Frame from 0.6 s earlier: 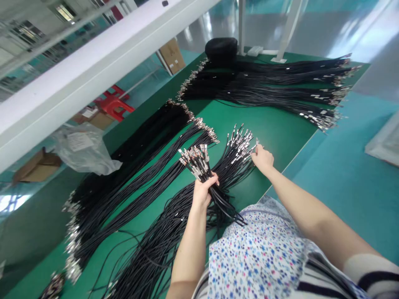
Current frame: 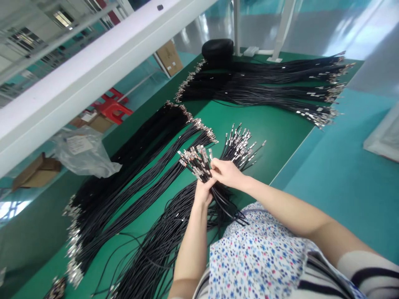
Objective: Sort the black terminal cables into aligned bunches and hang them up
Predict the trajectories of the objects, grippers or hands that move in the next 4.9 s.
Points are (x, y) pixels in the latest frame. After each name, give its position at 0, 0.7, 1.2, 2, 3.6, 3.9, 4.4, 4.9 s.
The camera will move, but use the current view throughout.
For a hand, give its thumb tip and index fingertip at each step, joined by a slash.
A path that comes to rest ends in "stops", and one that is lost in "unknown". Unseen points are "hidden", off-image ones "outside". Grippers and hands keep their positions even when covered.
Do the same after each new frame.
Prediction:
bunch of black terminal cables: (216, 193) (218, 188) (219, 185) (220, 190) (216, 190) stops
left hand: (217, 176)/(214, 169) (219, 170)/(219, 172) (219, 167)/(219, 170) (220, 174)/(221, 173) (216, 174)/(215, 169) stops
right hand: (213, 171)/(214, 172) (247, 160)/(245, 166) (244, 159)/(244, 162) (237, 163)/(237, 165) (246, 159)/(247, 161) (239, 157)/(239, 158) (226, 161)/(230, 167) (231, 170)/(233, 169)

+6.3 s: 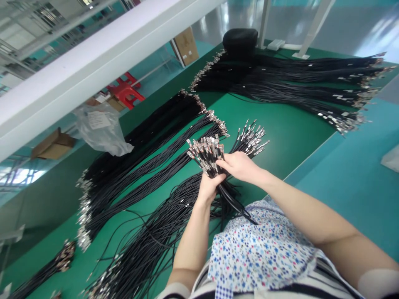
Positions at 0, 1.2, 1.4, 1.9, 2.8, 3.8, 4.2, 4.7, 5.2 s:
bunch of black terminal cables: (222, 189) (214, 189) (220, 188) (224, 187) (219, 186) (225, 184) (223, 181) stops
left hand: (225, 174)/(222, 164) (216, 173)/(214, 167) (223, 173)/(221, 168) (226, 172)/(224, 166) (221, 171)/(220, 166) (228, 168)/(226, 166) (225, 166)/(224, 164) stops
right hand: (217, 162)/(225, 167) (223, 157)/(231, 167) (227, 152)/(234, 162) (229, 156)/(233, 160) (228, 160)/(233, 169) (234, 161)/(235, 165) (253, 154)/(253, 158) (246, 153)/(248, 155) (244, 154)/(246, 157)

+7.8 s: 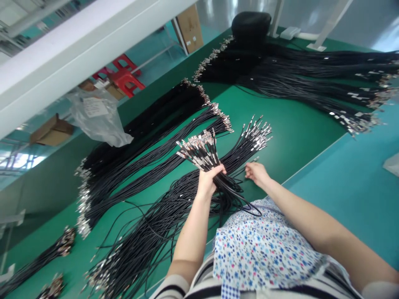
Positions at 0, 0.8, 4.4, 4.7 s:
right hand: (249, 163)/(248, 165) (241, 155)/(244, 155) outside unknown

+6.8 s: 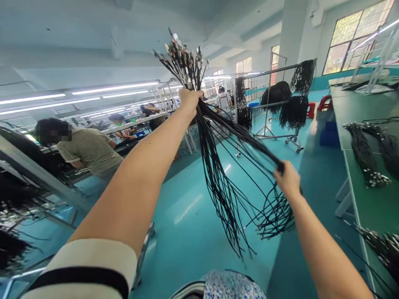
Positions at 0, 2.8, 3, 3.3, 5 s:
bunch of black terminal cables: (215, 145) (240, 122) (242, 122) (250, 124) outside
right hand: (274, 174)/(274, 166) (273, 205)/(275, 191) (269, 216)/(263, 199) (298, 158)/(296, 143) unknown

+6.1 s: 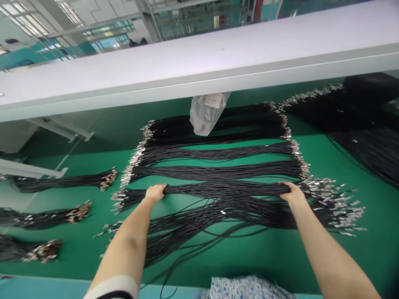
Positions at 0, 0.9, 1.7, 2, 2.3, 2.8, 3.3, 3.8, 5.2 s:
bunch of black terminal cables: (224, 190) (201, 185) (226, 187) (224, 186) (226, 187) (227, 184) (206, 186) stops
bunch of black terminal cables: (215, 154) (206, 157) (205, 155) stops
bunch of black terminal cables: (215, 174) (215, 174) (215, 174) (215, 174) (213, 174) (206, 168) (206, 170) stops
left hand: (162, 194)/(166, 188) (269, 157)/(266, 143) (265, 146)/(261, 142) (268, 148)/(268, 137) (276, 180)/(277, 158) (269, 160)/(271, 155) (275, 164)/(274, 148) (277, 192)/(273, 172) (300, 226)/(293, 218)
right hand: (283, 185)/(286, 182) (283, 184)/(285, 185) (285, 184)/(285, 186) (286, 184)/(286, 186) (287, 184)/(286, 185) (282, 171)/(284, 173) (279, 170)/(278, 179) (289, 215)/(292, 209) (336, 281)/(330, 264)

